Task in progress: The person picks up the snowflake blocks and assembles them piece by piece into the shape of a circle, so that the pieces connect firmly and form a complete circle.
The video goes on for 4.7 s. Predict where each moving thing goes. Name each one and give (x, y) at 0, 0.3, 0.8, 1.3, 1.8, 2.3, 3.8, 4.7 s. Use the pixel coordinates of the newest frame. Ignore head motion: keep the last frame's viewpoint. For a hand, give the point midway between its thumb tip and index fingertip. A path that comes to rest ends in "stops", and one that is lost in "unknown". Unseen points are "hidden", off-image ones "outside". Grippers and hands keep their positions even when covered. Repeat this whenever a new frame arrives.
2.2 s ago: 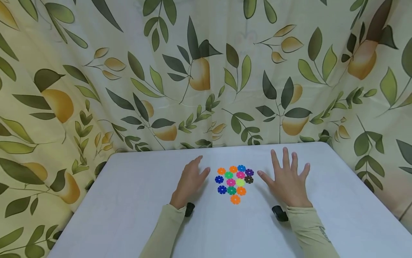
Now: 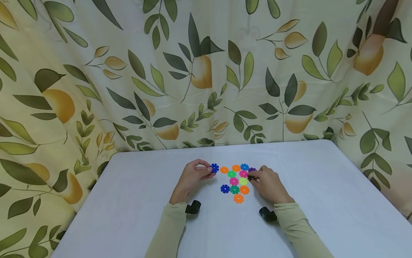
dark blue snowflake block: (214, 168) (214, 168) (216, 170) (223, 174) (228, 177) (231, 178) hidden (219, 175)
brown snowflake block: (252, 177) (258, 177) (258, 175) (247, 175) (239, 176) (238, 177) (233, 173) (224, 174)
left hand: (218, 167) (218, 167) (221, 168) (228, 173) (234, 176) (237, 177) (238, 172) (230, 169)
right hand: (256, 180) (261, 181) (266, 175) (255, 173) (247, 174) (246, 176) (241, 170) (248, 188)

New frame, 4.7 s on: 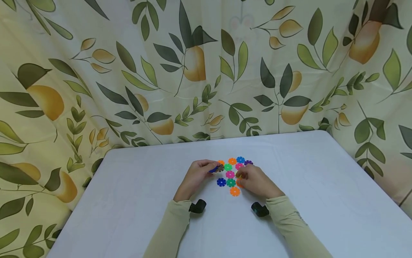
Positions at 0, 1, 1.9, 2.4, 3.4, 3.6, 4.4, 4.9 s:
dark blue snowflake block: (214, 170) (219, 166) (225, 167) (225, 167) (223, 175) stops
brown snowflake block: (220, 168) (225, 166) (231, 168) (232, 167) (228, 172) (229, 172) (224, 171) (225, 171)
orange snowflake block: (239, 182) (245, 171) (238, 169) (235, 167) (232, 169) (232, 169) (235, 167) (232, 169)
left hand: (226, 163) (232, 166) (238, 166) (239, 166) (233, 168) stops
right hand: (244, 181) (252, 171) (247, 172) (245, 169) (241, 171) stops

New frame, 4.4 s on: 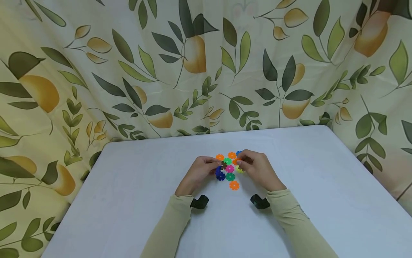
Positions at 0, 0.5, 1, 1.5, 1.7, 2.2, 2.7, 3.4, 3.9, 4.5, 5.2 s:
dark blue snowflake block: (219, 171) (220, 171) (220, 171) (218, 170) (216, 167) (219, 170) (218, 170) (220, 172) (218, 172) (206, 165) (210, 171)
brown snowflake block: (223, 166) (225, 166) (226, 167) (223, 165) (222, 162) (226, 165) (224, 165) (225, 167) (223, 168) (211, 162) (214, 167)
orange snowflake block: (236, 162) (232, 164) (230, 165) (231, 165) (230, 165) (229, 167) (229, 165) (228, 167) (225, 166) (214, 157) (218, 161)
dark blue snowflake block: (221, 176) (221, 176) (221, 176) (221, 176) (221, 176) (221, 176) (221, 176) (221, 176) (221, 176) (221, 176) (231, 174)
left hand: (230, 164) (231, 163) (231, 164) (229, 162) (228, 159) (231, 162) (229, 163) (231, 166) (228, 164) (216, 157) (221, 161)
right hand: (242, 163) (240, 165) (238, 168) (239, 165) (239, 165) (237, 170) (237, 166) (237, 168) (235, 165) (227, 175) (236, 175)

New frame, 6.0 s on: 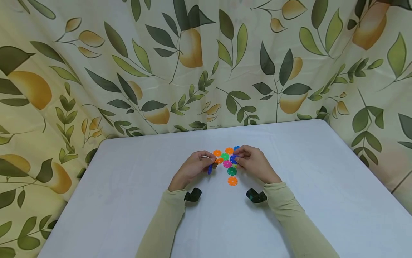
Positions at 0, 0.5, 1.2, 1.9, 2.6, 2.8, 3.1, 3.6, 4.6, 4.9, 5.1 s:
dark blue snowflake block: (210, 170) (212, 172) (214, 174) (213, 180) (212, 181) (213, 181) (213, 183) (212, 184) (215, 188) stops
brown snowflake block: (214, 166) (217, 167) (219, 169) (213, 173) (210, 175) (212, 175) (212, 176) (211, 177) (213, 180) stops
orange snowflake block: (219, 161) (222, 163) (224, 165) (218, 167) (214, 166) (214, 167) (214, 168) (213, 169) (216, 173) stops
dark blue snowflake block: (234, 159) (230, 161) (229, 163) (224, 164) (218, 162) (219, 162) (218, 162) (218, 163) (222, 167) stops
dark green snowflake block: (232, 171) (232, 171) (232, 171) (232, 171) (232, 171) (232, 171) (231, 171) (234, 171) (228, 164) (226, 165) (225, 166)
left hand: (222, 159) (225, 161) (228, 162) (229, 162) (224, 161) (224, 161) (224, 162) (224, 161) (228, 165) stops
right hand: (242, 157) (238, 159) (236, 160) (231, 161) (234, 166) (235, 169) (238, 172) (242, 170) (237, 167) stops

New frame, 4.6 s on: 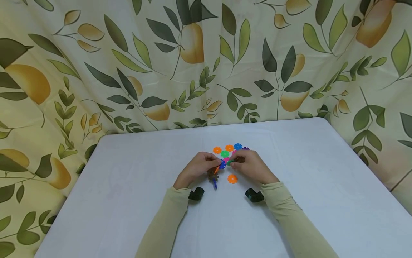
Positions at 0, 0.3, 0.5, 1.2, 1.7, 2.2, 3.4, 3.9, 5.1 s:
dark blue snowflake block: (222, 165) (222, 166) (222, 166) (222, 169) (220, 167) (217, 164) (217, 171) stops
dark green snowflake block: (230, 162) (228, 162) (227, 164) (226, 166) (224, 164) (222, 162) (221, 165) stops
orange snowflake block: (232, 178) (232, 178) (232, 178) (232, 178) (232, 178) (232, 178) (236, 169) (232, 165) (228, 165)

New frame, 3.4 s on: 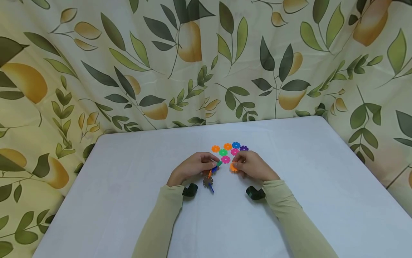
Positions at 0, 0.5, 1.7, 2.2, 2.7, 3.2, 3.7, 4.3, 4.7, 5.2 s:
dark blue snowflake block: (211, 189) (211, 190) (215, 191) (216, 193) (218, 195) stops
dark blue snowflake block: (215, 169) (216, 170) (216, 172) (216, 173) (211, 174) stops
orange snowflake block: (234, 168) (230, 163) (226, 164) (224, 164) (219, 163) stops
yellow-green snowflake block: hidden hidden hidden hidden hidden hidden (239, 159) (247, 159) (242, 158) (229, 162)
right hand: (240, 165) (237, 161) (234, 162) (230, 161) (232, 154) (241, 155) (246, 160) (255, 159) (249, 160) (237, 163)

